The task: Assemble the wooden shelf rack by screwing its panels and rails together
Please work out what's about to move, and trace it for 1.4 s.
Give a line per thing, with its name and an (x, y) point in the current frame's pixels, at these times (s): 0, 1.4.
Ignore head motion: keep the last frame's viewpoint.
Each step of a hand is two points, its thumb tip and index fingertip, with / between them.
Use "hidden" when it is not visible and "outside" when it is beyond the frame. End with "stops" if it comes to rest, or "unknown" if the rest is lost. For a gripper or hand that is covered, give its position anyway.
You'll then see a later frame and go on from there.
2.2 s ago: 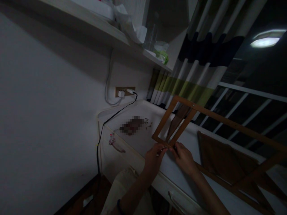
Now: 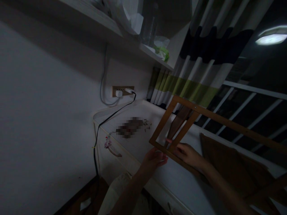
ladder-shaped wooden side frame: (217, 152) (212, 148)
right hand: (175, 150)/(166, 144) (168, 150)/(166, 149)

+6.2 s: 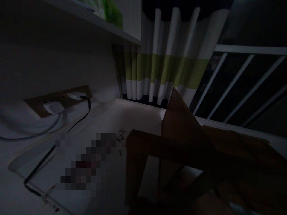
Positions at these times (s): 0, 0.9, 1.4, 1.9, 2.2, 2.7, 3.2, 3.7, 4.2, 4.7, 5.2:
ladder-shaped wooden side frame: hidden (267, 214) outside outside outside outside outside outside outside hidden hidden
wooden shelf panel: hidden (176, 151) (175, 150) (173, 149) (173, 149) (169, 152) (170, 152) (169, 149) (166, 183) outside outside

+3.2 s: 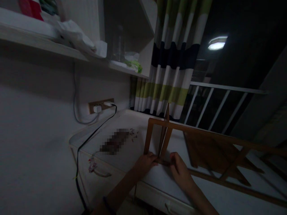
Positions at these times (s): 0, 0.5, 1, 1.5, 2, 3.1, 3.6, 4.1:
ladder-shaped wooden side frame: (213, 155) (211, 156) (219, 165) (230, 174) (232, 174) (239, 184) (237, 183) (238, 186)
wooden shelf panel: (164, 131) (164, 132) (162, 136) (161, 142) (163, 141) (167, 146) stops
left hand: (158, 165)/(158, 160) (158, 165)/(158, 161) (156, 178)/(156, 174) (155, 188)/(155, 181) (156, 196)/(157, 185) (159, 209)/(164, 192) (139, 206)/(134, 192) (143, 195)/(152, 188)
right hand: (171, 163)/(170, 160) (169, 154)/(166, 148) (164, 152)/(160, 150) (165, 169)/(160, 157) (164, 166)/(160, 156) outside/(179, 211) outside/(171, 213) (167, 213)/(163, 213)

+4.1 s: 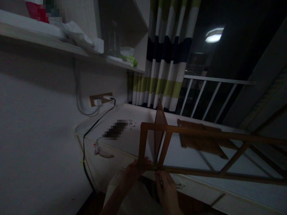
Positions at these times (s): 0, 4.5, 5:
ladder-shaped wooden side frame: (211, 153) (223, 159) (224, 160)
wooden shelf panel: (160, 130) (168, 132) (168, 132)
left hand: (138, 164)/(146, 161) (165, 176)/(169, 175) (165, 175)/(169, 173)
right hand: (158, 176)/(154, 177) (175, 196)/(169, 192) (175, 197)/(168, 191)

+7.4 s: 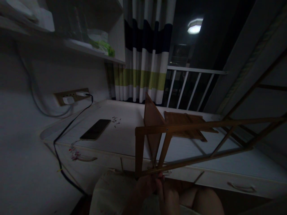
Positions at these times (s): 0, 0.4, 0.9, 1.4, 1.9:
right hand: (158, 182)/(155, 185) (157, 176)/(154, 198) (151, 183)/(147, 191) (157, 175)/(157, 191) (163, 180)/(163, 178)

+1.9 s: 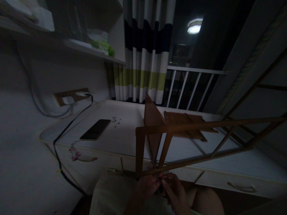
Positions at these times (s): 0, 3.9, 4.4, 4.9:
small metal hex key: (165, 179) (164, 186) (164, 184) (163, 181)
left hand: (160, 180)/(164, 176) (156, 174)/(159, 175) unknown
right hand: (164, 180)/(164, 178) (156, 201)/(147, 187) (165, 184)/(159, 173) (159, 186)/(160, 178)

